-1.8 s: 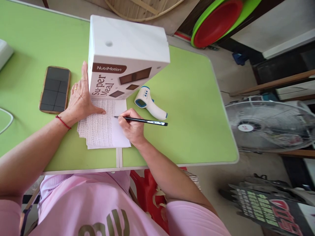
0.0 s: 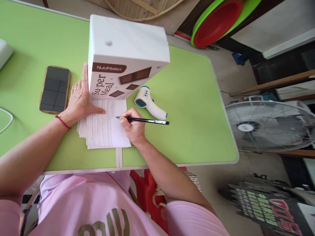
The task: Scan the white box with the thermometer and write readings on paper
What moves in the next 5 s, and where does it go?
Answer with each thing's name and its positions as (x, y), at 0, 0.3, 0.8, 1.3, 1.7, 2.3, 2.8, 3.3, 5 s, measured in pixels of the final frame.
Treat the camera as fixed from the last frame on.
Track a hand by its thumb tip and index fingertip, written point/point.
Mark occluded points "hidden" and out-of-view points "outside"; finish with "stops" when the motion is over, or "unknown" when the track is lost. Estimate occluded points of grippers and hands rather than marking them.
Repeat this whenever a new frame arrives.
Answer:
white and blue infrared thermometer: (150, 104) (150, 104) (150, 104) (150, 104) (144, 102) (165, 101) (131, 113) (131, 113) (141, 102)
black pen: (143, 120) (142, 120) (143, 120) (122, 126) (119, 126) stops
left hand: (105, 116)/(94, 74) (107, 116)/(93, 73) (105, 116)/(96, 76) (107, 97)/(96, 72) (105, 97)/(85, 60) (107, 95)/(100, 81) (108, 95)/(99, 86) (106, 95)/(99, 86) (105, 94)/(96, 76)
right hand: (121, 117)/(123, 120) (121, 116)/(122, 119) (121, 115)/(123, 119) (131, 112)/(125, 112) (142, 110)/(146, 95) (153, 108)/(148, 103) (125, 123)/(120, 122) (125, 122)/(121, 122) (142, 108)/(139, 98)

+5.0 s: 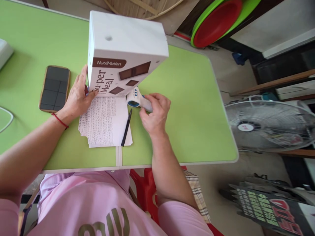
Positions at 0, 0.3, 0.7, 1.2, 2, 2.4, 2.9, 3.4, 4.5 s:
black pen: (127, 127) (129, 128) (127, 131) (126, 131) (147, 124) (143, 110) (141, 118) stops
left hand: (105, 93)/(96, 75) (107, 109)/(92, 69) (107, 112)/(87, 60) (106, 109)/(88, 63) (108, 107)/(91, 64) (108, 112)/(88, 64) (109, 116)/(89, 65) stops
right hand: (142, 107)/(139, 97) (133, 119)/(123, 119) (135, 120)/(127, 122) (134, 121)/(127, 122) (124, 117)/(122, 115) (121, 112)/(122, 111) (120, 113)/(123, 118) stops

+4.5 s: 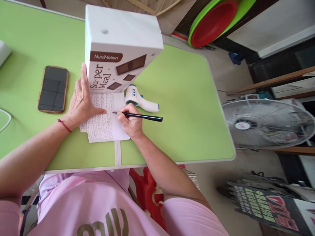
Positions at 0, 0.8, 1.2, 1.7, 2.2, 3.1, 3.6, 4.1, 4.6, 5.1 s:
white Super Meal box: (120, 48) (120, 48) (120, 48) (120, 48) (120, 48) (116, 48) (118, 51) (120, 53) (122, 56) (122, 56)
white and blue infrared thermometer: (140, 101) (140, 101) (140, 101) (140, 101) (140, 101) (140, 101) (138, 100) (134, 105) (124, 105) (123, 105)
black pen: (138, 116) (139, 116) (141, 115) (141, 115) (141, 115) (122, 123) (125, 136) stops
left hand: (109, 115)/(88, 64) (108, 115)/(86, 63) (107, 115)/(87, 64) (109, 115)/(86, 64) (107, 115)/(86, 64) (95, 88)/(77, 53) unknown
right hand: (119, 112)/(121, 117) (119, 112)/(122, 116) (121, 110)/(124, 116) (121, 110)/(124, 115) (121, 111)/(124, 116) (127, 111)/(116, 109) (139, 108)/(142, 95) (129, 120)/(124, 118) (119, 117)/(116, 115) (117, 117)/(115, 113)

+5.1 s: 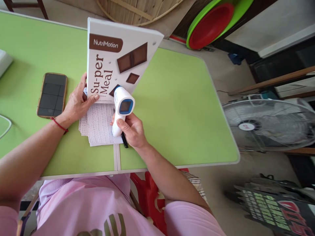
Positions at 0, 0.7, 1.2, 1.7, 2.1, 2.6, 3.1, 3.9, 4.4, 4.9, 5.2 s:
white Super Meal box: (119, 60) (119, 60) (122, 58) (118, 53) (121, 55) stops
white and blue infrared thermometer: (122, 109) (122, 109) (140, 107) (139, 104) (142, 106) stops
black pen: (125, 141) (125, 141) (125, 141) (125, 141) (125, 119) (147, 117) (132, 116) stops
stack of handwritten paper sheets: (103, 123) (103, 123) (103, 123) (103, 123) (105, 115) stops
right hand: (116, 121)/(114, 117) (116, 121)/(115, 118) (135, 119)/(137, 104) (142, 111)/(141, 98) (123, 117)/(116, 109) (133, 114)/(123, 111) (116, 110)/(121, 115) (117, 111)/(120, 116) stops

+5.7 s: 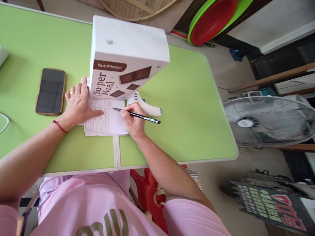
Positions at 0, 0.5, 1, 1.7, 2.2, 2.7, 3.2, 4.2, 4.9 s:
white Super Meal box: (125, 56) (125, 56) (125, 56) (126, 60) (122, 63) (122, 62) (122, 63) (122, 62) (126, 60)
white and blue infrared thermometer: (144, 106) (144, 106) (144, 106) (144, 106) (143, 104) (136, 111) (129, 112) (128, 111) (153, 93)
black pen: (137, 115) (137, 115) (138, 116) (119, 127) (142, 135) stops
stack of handwritten paper sheets: (105, 114) (105, 114) (105, 114) (101, 119) (103, 125) stops
left hand: (100, 114)/(87, 80) (101, 114)/(89, 80) (100, 114)/(89, 80) (101, 104)/(94, 77) (103, 88)/(93, 79) (102, 91)/(96, 83) (101, 92)/(98, 85) (103, 94)/(97, 86) (100, 96)/(86, 69)
right hand: (123, 109)/(125, 114) (122, 109)/(125, 113) (123, 109)/(126, 114) (124, 116)/(116, 117) (138, 109)/(144, 98) (128, 120)/(124, 120) (123, 118)/(120, 118) (123, 117)/(120, 118) (144, 102)/(153, 91)

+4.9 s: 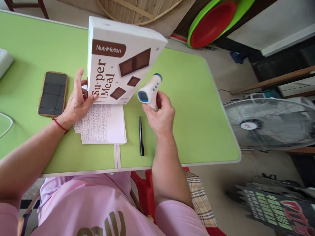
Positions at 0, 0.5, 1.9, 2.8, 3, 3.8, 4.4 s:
white and blue infrared thermometer: (151, 93) (139, 99) (144, 102) stops
black pen: (141, 136) (141, 136) (147, 117) (140, 116) stops
left hand: (98, 96)/(85, 70) (98, 96)/(88, 70) (98, 94)/(90, 81) (101, 112)/(95, 85) stops
right hand: (143, 102)/(151, 92) (138, 105)/(143, 100) (128, 108)/(120, 107) (120, 112)/(121, 115) stops

